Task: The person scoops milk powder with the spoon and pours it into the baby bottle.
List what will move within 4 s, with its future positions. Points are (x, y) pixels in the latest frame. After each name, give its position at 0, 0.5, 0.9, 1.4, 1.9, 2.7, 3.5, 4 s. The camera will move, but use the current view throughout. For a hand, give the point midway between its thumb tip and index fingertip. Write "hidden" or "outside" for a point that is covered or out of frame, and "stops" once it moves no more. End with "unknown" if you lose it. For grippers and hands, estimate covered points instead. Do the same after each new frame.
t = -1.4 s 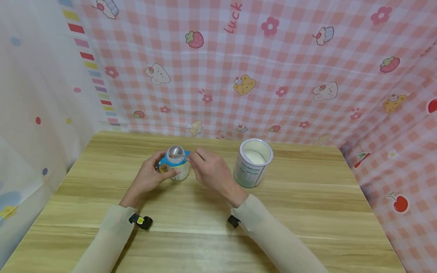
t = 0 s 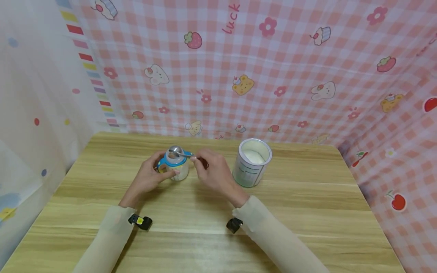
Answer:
small metal spoon: (184, 155) (186, 153) (190, 150) (206, 146) (230, 138) (260, 144) (261, 157) (260, 157)
right hand: (194, 160) (197, 153) (202, 150) (219, 146) (243, 138) (270, 142) (261, 149) (262, 150)

